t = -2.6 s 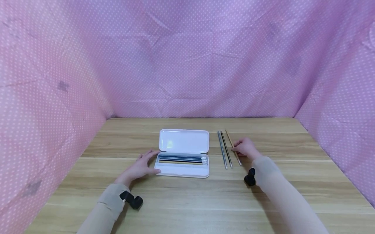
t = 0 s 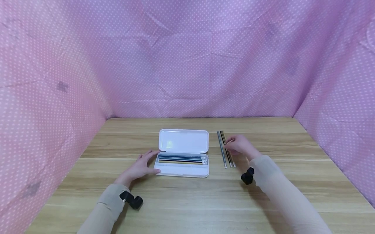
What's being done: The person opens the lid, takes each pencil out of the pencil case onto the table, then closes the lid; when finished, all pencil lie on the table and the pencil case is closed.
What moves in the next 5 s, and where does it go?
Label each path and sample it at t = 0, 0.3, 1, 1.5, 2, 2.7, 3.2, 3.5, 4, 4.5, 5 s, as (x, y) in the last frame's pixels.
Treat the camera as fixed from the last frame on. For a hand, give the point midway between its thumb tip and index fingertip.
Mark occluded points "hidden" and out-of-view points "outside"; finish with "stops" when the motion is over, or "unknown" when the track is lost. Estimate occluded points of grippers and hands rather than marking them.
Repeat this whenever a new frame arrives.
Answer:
dark striped pencil: (182, 160) (182, 160) (182, 160) (182, 160) (181, 159) (181, 159) (180, 153) (183, 147) (193, 143) (208, 139) (226, 139)
right hand: (225, 146) (217, 145) (191, 159) (185, 161) (185, 161) (185, 162) (183, 157) (185, 153) (194, 151) (207, 146) (224, 143)

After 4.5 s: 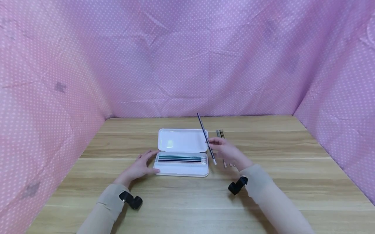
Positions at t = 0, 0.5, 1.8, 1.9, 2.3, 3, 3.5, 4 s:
dark striped pencil: (207, 138) (226, 138) (233, 145) (232, 145) (232, 147) stops
right hand: (206, 146) (223, 142) (233, 150) stops

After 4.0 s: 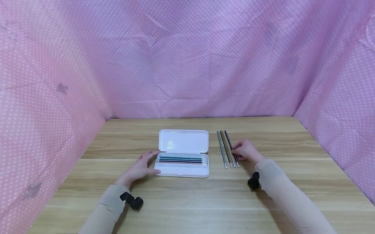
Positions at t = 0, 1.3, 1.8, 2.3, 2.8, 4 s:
right hand: (233, 152) (205, 143) (187, 149) (183, 157) (184, 160) (186, 163)

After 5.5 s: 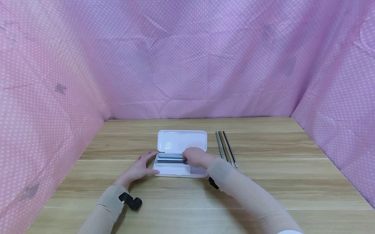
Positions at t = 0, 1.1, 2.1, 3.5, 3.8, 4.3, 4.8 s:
navy blue pencil: (180, 161) (179, 154) (202, 146) (235, 143) (234, 145) stops
right hand: (185, 164) (182, 158) (203, 152) (235, 148) (235, 150) stops

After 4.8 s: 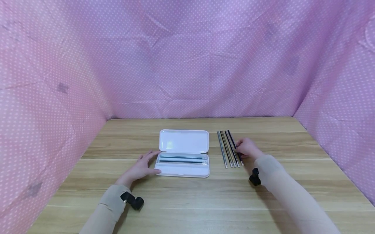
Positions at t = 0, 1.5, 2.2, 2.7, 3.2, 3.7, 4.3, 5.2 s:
right hand: (236, 151) (236, 148) (221, 143) (202, 147) (188, 158) (185, 163) stops

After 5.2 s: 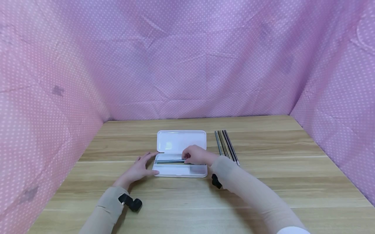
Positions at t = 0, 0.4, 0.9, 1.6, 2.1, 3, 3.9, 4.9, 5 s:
teal striped pencil: (179, 161) (178, 155) (186, 147) (218, 139) (233, 141) (239, 145) (236, 147) stops
right hand: (182, 163) (182, 159) (189, 152) (217, 143) (232, 144) (237, 149) stops

